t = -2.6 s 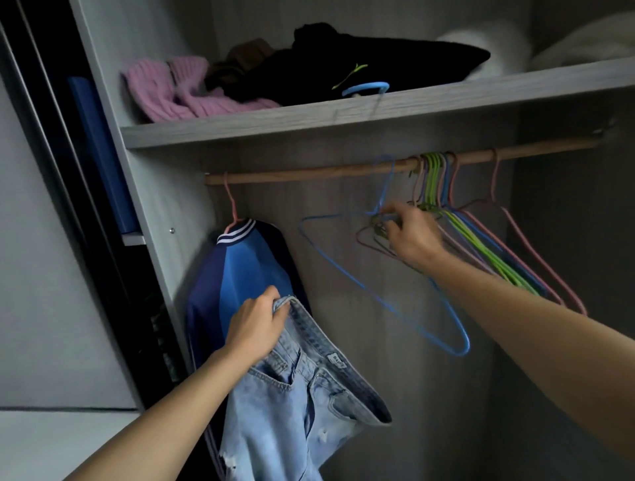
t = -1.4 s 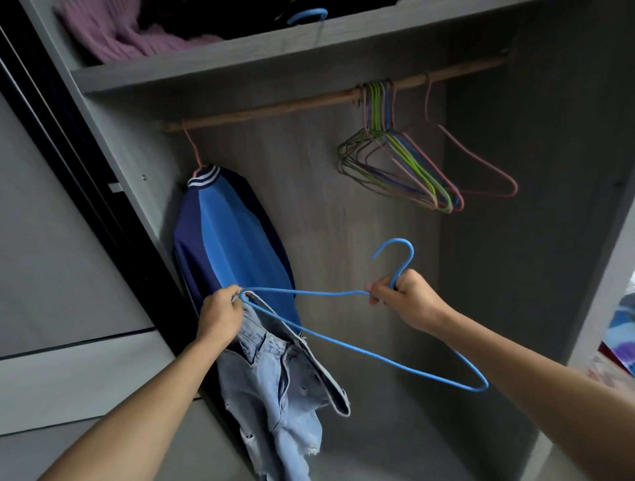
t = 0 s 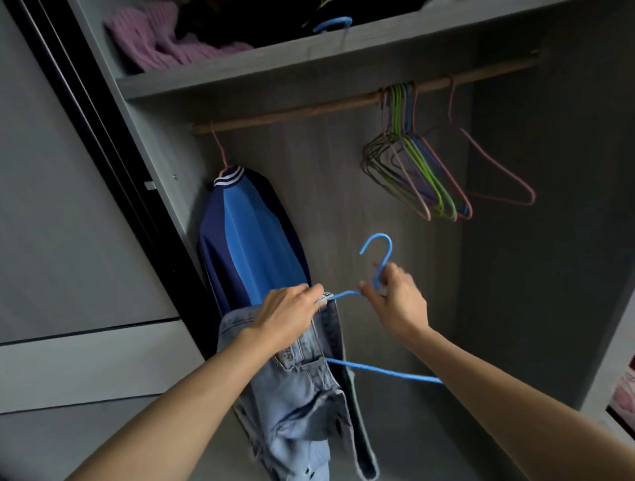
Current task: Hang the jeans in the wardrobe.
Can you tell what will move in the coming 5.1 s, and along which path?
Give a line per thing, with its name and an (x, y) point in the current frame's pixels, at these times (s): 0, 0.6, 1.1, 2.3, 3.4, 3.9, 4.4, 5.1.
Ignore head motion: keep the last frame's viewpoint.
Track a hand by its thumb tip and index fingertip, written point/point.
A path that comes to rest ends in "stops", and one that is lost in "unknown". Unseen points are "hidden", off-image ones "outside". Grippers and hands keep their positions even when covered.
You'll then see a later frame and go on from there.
light blue ripped jeans: (293, 407) (290, 387) (287, 387) (288, 394) (345, 362) (342, 369) (336, 366) (347, 332)
blue wire hanger: (367, 322) (328, 251) (291, 274) (261, 308) (336, 262) (349, 264) (343, 259) (335, 214)
left hand: (323, 296)/(313, 297) (276, 254)/(265, 262) (240, 282)/(233, 286) (255, 296)/(240, 315) (274, 295)/(255, 275) (278, 285)/(265, 294) (277, 284)/(265, 293) (249, 238)/(246, 248)
right hand: (363, 283)/(376, 279) (374, 339)/(375, 349) (391, 290)/(391, 291) (378, 284)/(371, 288) (389, 253)/(408, 284) (393, 282)/(401, 288) (389, 268)/(392, 265) (371, 212)/(368, 227)

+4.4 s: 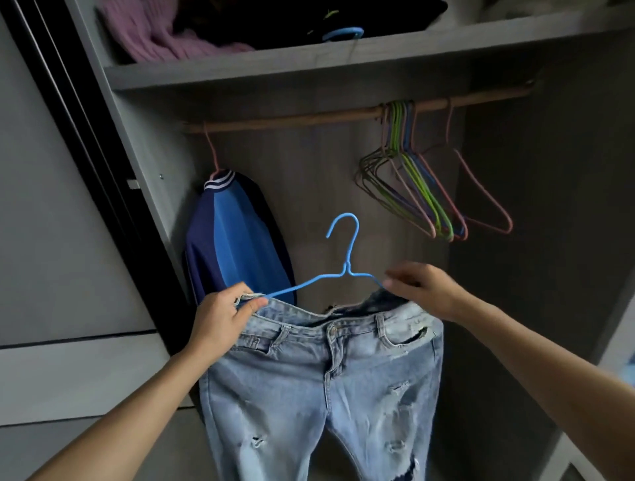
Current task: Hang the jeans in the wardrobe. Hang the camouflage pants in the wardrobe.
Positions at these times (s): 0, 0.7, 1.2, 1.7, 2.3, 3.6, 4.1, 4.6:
light blue ripped jeans: (327, 392) (342, 357) (270, 272) (244, 273) (424, 361) stops
blue wire hanger: (342, 278) (351, 233) (273, 153) (244, 170) stops
left hand: (267, 299)/(253, 308) (238, 247)/(235, 258) (216, 236)/(214, 235) (209, 237)/(206, 239) (312, 292)/(308, 295) outside outside outside
right hand: (384, 287)/(387, 283) (369, 228)/(366, 243) (291, 156)/(278, 158) (242, 177)/(237, 181) (365, 273)/(365, 273) unknown

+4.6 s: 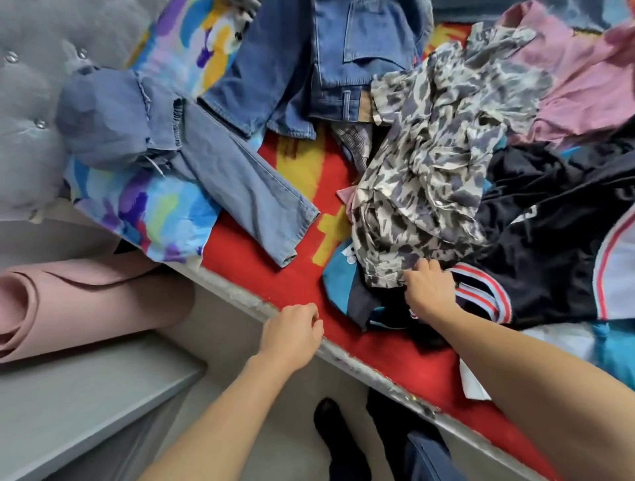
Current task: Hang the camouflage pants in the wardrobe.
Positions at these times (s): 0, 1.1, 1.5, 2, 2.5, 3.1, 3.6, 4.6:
camouflage patterned garment: (437, 164) (398, 163) (293, 279) outside hidden hidden hidden hidden
left hand: (319, 314)/(316, 316) outside/(264, 324) unknown

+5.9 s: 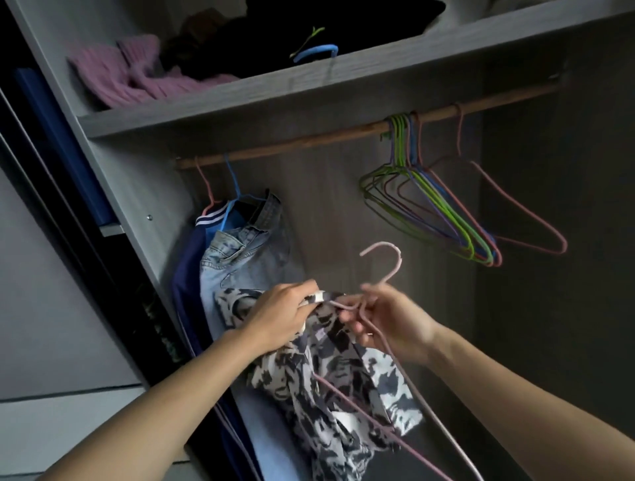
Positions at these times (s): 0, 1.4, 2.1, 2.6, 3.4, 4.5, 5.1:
camouflage patterned garment: (327, 387) (312, 397) (309, 404) (349, 397) (414, 353) (306, 329) (306, 329)
pale pink wire hanger: (362, 347) (299, 314) (300, 314) (330, 309) (363, 234) (271, 215) (271, 215)
left hand: (315, 299)/(314, 305) (291, 268)/(282, 284) (303, 287)/(294, 288) (277, 300)/(285, 300) (296, 248)/(291, 247) (249, 235)/(249, 239) outside
right hand: (357, 290)/(334, 307) (402, 311)/(405, 319) (356, 293)/(366, 310) (365, 290)/(372, 301) (387, 239)/(379, 245) (314, 219)/(311, 224) outside

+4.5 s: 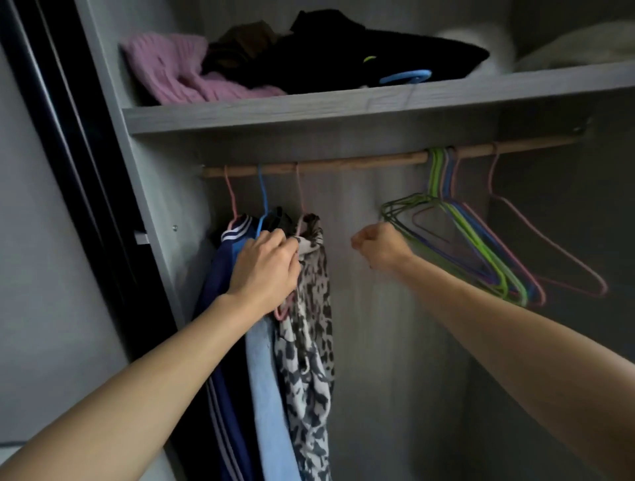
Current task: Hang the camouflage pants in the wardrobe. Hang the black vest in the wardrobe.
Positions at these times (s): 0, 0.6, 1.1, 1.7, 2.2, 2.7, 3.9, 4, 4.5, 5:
left hand: (296, 255)/(289, 259) outside outside outside unknown
right hand: (355, 243)/(350, 247) outside unknown

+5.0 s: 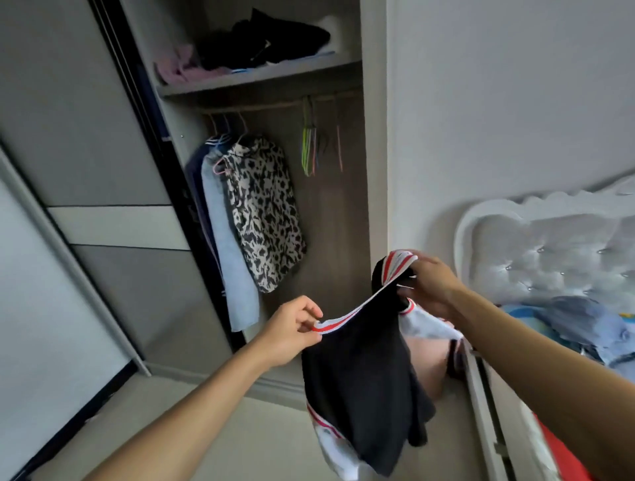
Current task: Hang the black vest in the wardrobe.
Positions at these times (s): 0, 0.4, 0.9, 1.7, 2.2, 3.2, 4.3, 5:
black top with red and white trim: (367, 377) (327, 293) (273, 269) (214, 234) (225, 244) (251, 234) (208, 194) (203, 189)
purple wire hanger: hidden hidden hidden hidden hidden (269, 144) (290, 141) (276, 128)
left hand: (319, 339)/(319, 321) (314, 284)/(302, 250) (250, 234)/(248, 239) (214, 226)/(212, 226) (229, 209)/(221, 215) (254, 202)/(257, 206) (236, 177)/(232, 180) (220, 170)/(226, 174)
right hand: (405, 271)/(391, 266) (333, 224)/(326, 231) (292, 239)/(285, 255) (236, 196)/(229, 196) (254, 204)/(251, 203) (275, 197)/(274, 195) (299, 133)/(302, 128) (286, 117)/(288, 121)

